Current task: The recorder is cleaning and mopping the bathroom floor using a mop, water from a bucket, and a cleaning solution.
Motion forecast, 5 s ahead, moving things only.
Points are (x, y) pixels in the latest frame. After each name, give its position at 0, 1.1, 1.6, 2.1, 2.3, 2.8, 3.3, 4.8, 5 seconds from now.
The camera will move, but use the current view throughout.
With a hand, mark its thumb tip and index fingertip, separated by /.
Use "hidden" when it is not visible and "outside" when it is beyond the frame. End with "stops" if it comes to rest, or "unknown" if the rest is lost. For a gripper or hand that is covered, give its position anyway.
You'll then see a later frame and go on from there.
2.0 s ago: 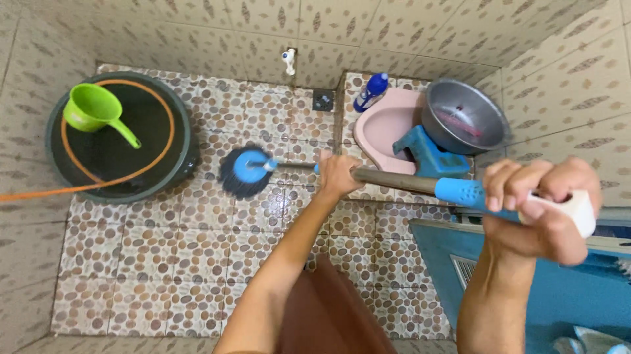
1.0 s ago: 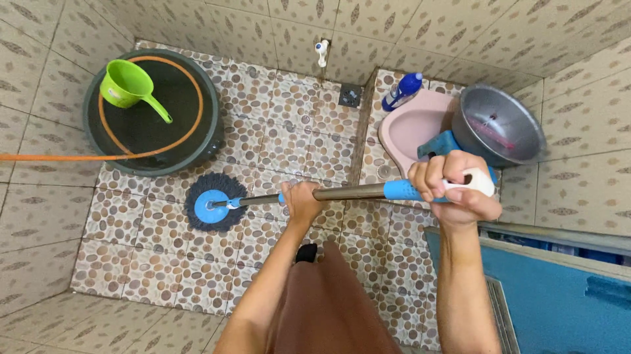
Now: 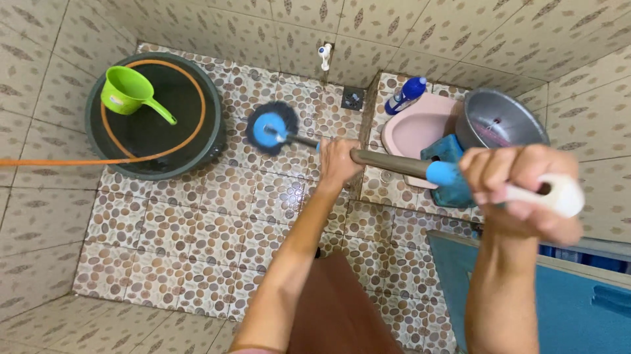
blue spin mop with metal handle: (318, 147) (359, 122) (343, 174) (240, 231) (270, 211) (362, 143) (303, 116) (304, 112) (241, 89)
left hand: (362, 158)/(358, 160) (399, 143)/(393, 145) (403, 180)/(393, 181) (298, 210)/(287, 218) (322, 194)/(315, 199) (407, 148)/(405, 148) (349, 128)/(343, 136) (347, 129)/(346, 119) (298, 123)/(295, 114)
right hand: (530, 213)/(524, 203) (521, 210)/(542, 215) (624, 212)/(622, 202) (386, 233)/(391, 219) (461, 213)/(465, 211) (615, 165)/(609, 172) (481, 153)/(487, 152) (518, 138)/(524, 148) (378, 98)/(385, 91)

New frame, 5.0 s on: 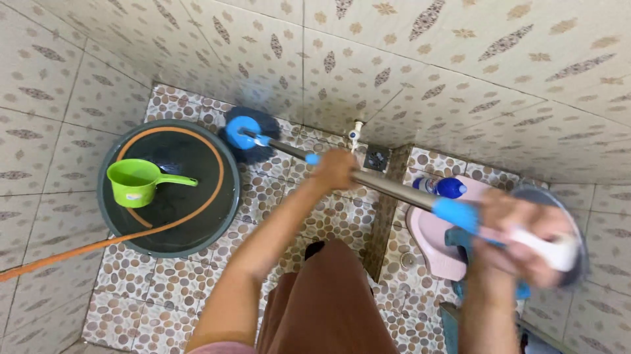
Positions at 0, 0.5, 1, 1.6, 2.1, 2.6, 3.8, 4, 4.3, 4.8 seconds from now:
blue spin mop with metal handle: (313, 159) (264, 128) (348, 168) (218, 129) (321, 150) (450, 200) (484, 198) (468, 200) (399, 235) (464, 204)
left hand: (355, 185)/(352, 174) (307, 154)/(301, 143) (399, 194)/(396, 185) (257, 155)/(258, 144) (368, 170)/(368, 156) (505, 232)/(502, 226) (502, 213)/(496, 210) (503, 215)/(497, 212) (439, 237)/(438, 228) (501, 219)/(494, 210)
right hand: (521, 246)/(532, 240) (423, 182)/(428, 173) (588, 246)/(592, 248) (332, 182)/(342, 180) (568, 237)/(565, 219) outside outside outside outside outside

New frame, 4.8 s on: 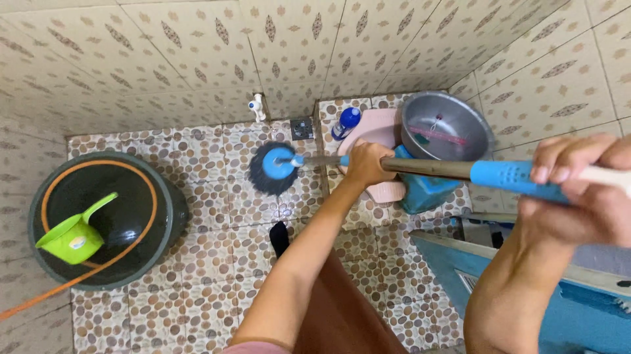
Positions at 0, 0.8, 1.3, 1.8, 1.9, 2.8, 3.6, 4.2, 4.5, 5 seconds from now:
blue spin mop with metal handle: (344, 161) (279, 172) (300, 158) (358, 166) (344, 173) (380, 160) (351, 144) (402, 33) (412, 6) outside
left hand: (397, 171)/(389, 164) (331, 187)/(330, 184) (352, 173)/(347, 172) (409, 185)/(406, 180) (397, 192)/(392, 188) (379, 158)/(368, 157) outside (317, 47)/(318, 46) (299, 73)/(299, 68) (273, 69)/(273, 64)
right hand: (579, 184)/(588, 183) (464, 191)/(470, 192) (514, 186)/(515, 176) (596, 213)/(586, 222) (593, 212)/(584, 216) (566, 87)/(564, 55) (330, 91)/(347, 62) (375, 59)/(378, 61) (377, 46)/(391, 41) (381, 39)/(410, 22)

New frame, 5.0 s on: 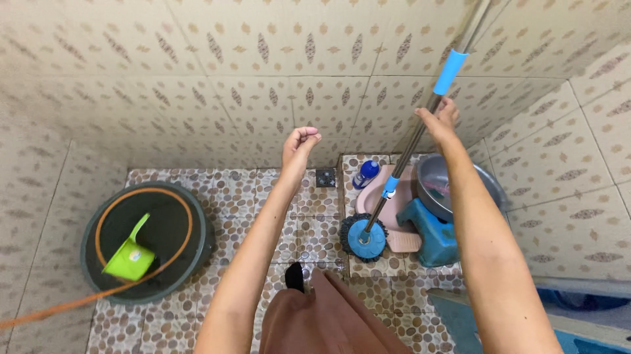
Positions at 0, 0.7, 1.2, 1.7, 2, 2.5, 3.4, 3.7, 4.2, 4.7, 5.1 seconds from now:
blue spin mop with metal handle: (449, 74) (449, 86) (449, 86) hidden hidden hidden hidden hidden hidden hidden hidden
green plastic water dipper: (130, 260) (130, 260) (130, 260) (130, 260) (130, 260) (130, 260) (149, 277) (180, 242) (182, 231) (105, 266) (103, 262)
left hand: (317, 136)/(317, 132) (215, 208)/(214, 202) (100, 305)/(100, 298) outside outside (142, 320)/(143, 316) (175, 286)/(167, 287) (175, 287)/(172, 286) (171, 318)/(167, 314) (170, 320)/(166, 316) (166, 323)/(163, 319)
right hand: (416, 111)/(445, 97) (291, 167)/(294, 162) (169, 237)/(173, 234) (66, 287)/(74, 281) (51, 261)/(58, 258) (160, 253)/(164, 247) (196, 262)/(200, 245) (212, 236)/(209, 224) (205, 234)/(208, 228) (134, 262)/(135, 250) (137, 261)/(125, 252)

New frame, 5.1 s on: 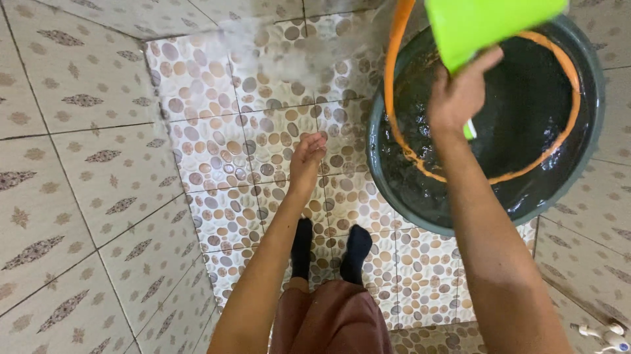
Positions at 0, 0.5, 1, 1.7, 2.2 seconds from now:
green plastic water dipper: (488, 25) (494, 133) (496, 46) (544, 104) (444, 117)
left hand: (322, 149)/(320, 134) (314, 157)/(312, 143) (316, 154)/(314, 140) (336, 159)/(333, 145) (347, 160)/(344, 144)
right hand: (444, 68)/(485, 49) (465, 154)/(474, 159) (461, 82)/(493, 74) (489, 143)/(538, 141) (427, 141)/(436, 145)

